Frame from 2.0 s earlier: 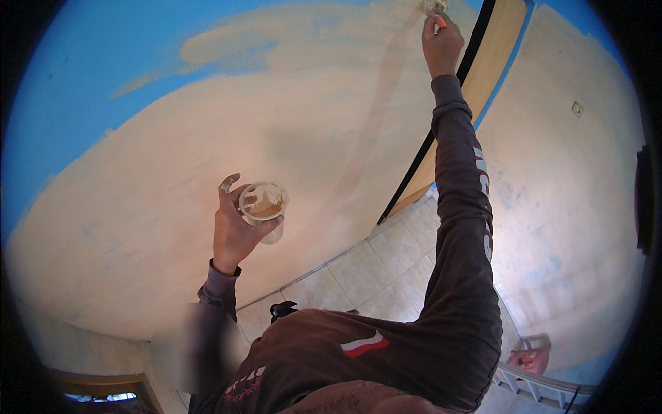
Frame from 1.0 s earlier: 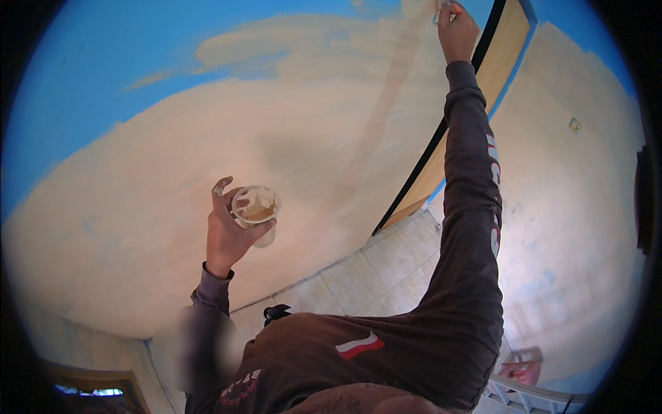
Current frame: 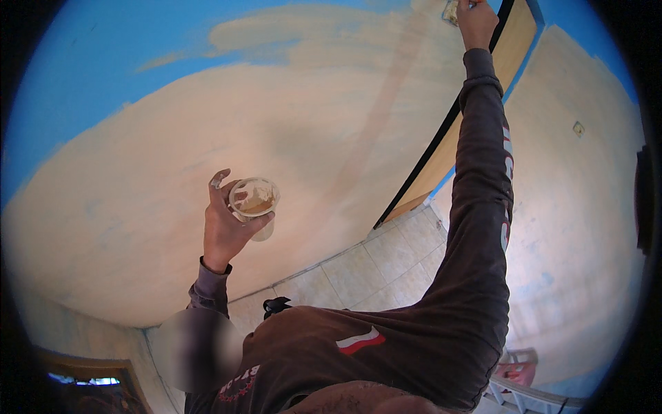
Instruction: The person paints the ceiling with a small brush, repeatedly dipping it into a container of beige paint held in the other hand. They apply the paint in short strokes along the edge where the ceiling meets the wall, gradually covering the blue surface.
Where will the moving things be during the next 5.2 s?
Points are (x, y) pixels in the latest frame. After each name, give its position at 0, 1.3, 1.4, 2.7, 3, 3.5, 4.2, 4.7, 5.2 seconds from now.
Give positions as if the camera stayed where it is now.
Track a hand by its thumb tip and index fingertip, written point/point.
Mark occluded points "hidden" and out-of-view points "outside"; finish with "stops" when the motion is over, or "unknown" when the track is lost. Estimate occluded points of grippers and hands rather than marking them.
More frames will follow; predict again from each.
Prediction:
paintbrush with orange-tipped handle: (461, 3) (468, 6) (469, 7) (457, 14) (421, 12) (434, 10) (451, 7) (435, 7) (414, 8)
right hand: outside outside/(472, 3) outside/(471, 4) (459, 12)/(459, 10) (415, 4)/(418, 0) outside outside/(455, 9) outside outside

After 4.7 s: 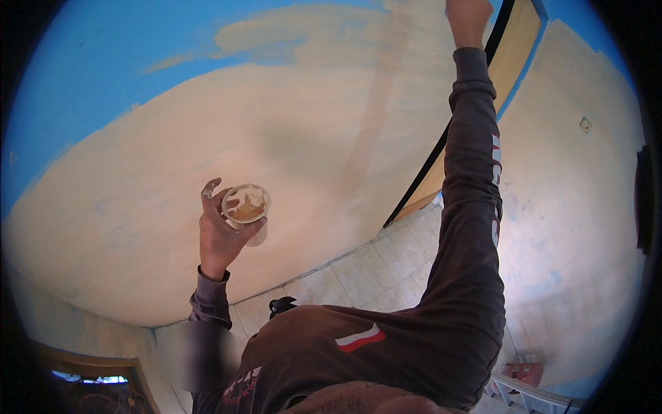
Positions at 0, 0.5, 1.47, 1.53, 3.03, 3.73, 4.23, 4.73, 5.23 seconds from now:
paintbrush with orange-tipped handle: (429, 2) (408, 3) (416, 21) (422, 21) hidden hidden hidden outside outside
right hand: outside outside (384, 12)/(390, 3) (391, 11)/(399, 2) (307, 7)/outside outside outside outside outside

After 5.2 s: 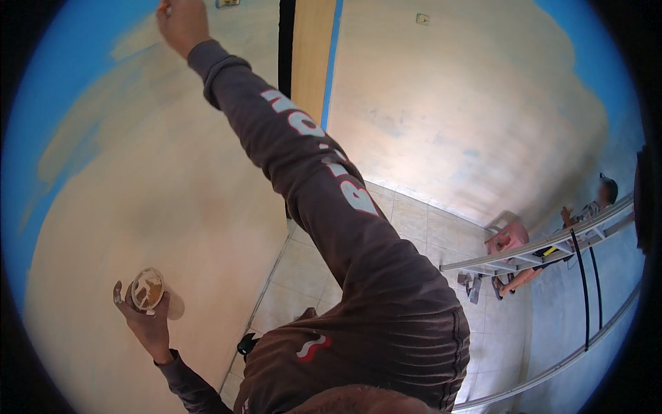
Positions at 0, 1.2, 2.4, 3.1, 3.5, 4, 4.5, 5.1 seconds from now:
clear plastic paint cup: (150, 291) (168, 312) (175, 351) (170, 344) (168, 342) (170, 342) (169, 340) (166, 337)
paintbrush with orange-tipped handle: (167, 6) (189, 158) (140, 32) (185, 12) (228, 7) (124, 60) (137, 42) (207, 10)
left hand: (161, 293)/(119, 279) (188, 308)/(146, 316) (195, 349)/(152, 353) (192, 343)/(144, 350) (190, 344)/(143, 347) (191, 344)/(151, 340) (188, 341)/(143, 344) (186, 338)/(147, 338)
right hand: (160, 8)/(164, 10) (208, 153)/(200, 154) (142, 23)/(132, 39) (195, 11)/(189, 12) (235, 4)/(232, 2) (117, 60)/(122, 45) (147, 31)/(142, 45) (211, 7)/(212, 4)

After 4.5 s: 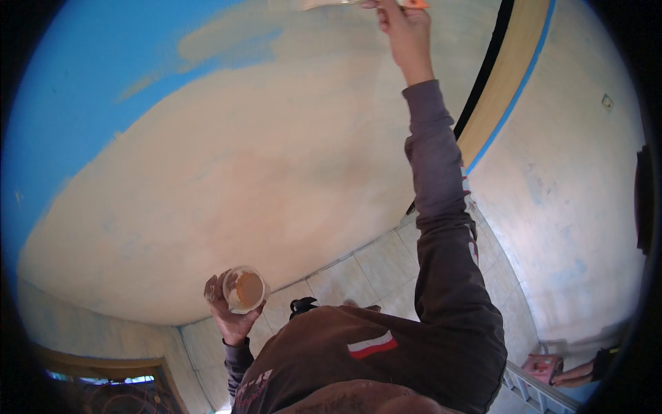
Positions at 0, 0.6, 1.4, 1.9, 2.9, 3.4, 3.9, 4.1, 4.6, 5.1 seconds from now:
paintbrush with orange-tipped handle: (367, 2) (449, 8) (339, 7) (451, 17) outside (275, 14) (333, 11) (342, 19) (390, 29) (264, 96)
right hand: outside/(373, 8) (456, 8)/(454, 5) (351, 1)/(343, 10) (459, 18)/(451, 22) outside (268, 23)/(270, 11) (347, 14)/(338, 12) (354, 18)/(346, 19) (389, 35)/(391, 27) (268, 105)/(268, 92)

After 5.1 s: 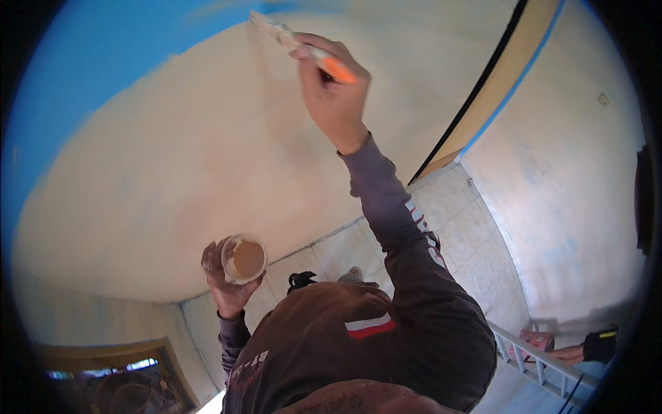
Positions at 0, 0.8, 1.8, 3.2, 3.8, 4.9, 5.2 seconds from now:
paintbrush with orange-tipped handle: (297, 45) (330, 32) (311, 10) outside (312, 16) (271, 14) (228, 20)
right hand: (300, 55)/(302, 40) (349, 38)/(338, 30) (332, 10)/(320, 7) outside (324, 14)/(317, 10) (267, 20)/(265, 9) (231, 28)/(230, 12)

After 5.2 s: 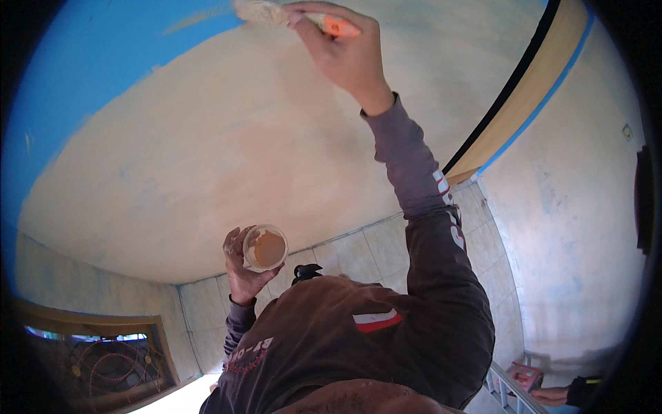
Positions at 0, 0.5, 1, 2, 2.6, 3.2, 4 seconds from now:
paintbrush with orange-tipped handle: (290, 17) (447, 7) (393, 123) (293, 23) (391, 12) (347, 23) (302, 217)
left hand: (281, 263)/(239, 229) (284, 266)/(241, 228) (283, 262)/(253, 231) (288, 264)/(249, 232) (289, 263)/(250, 230) (289, 263)/(248, 231) (292, 259)/(255, 228)
right hand: (292, 25)/(293, 9) (457, 11)/(452, 4) (420, 123)/(412, 118) (284, 20)/(279, 13) (399, 13)/(400, 8) (359, 25)/(357, 18) (316, 204)/(312, 203)

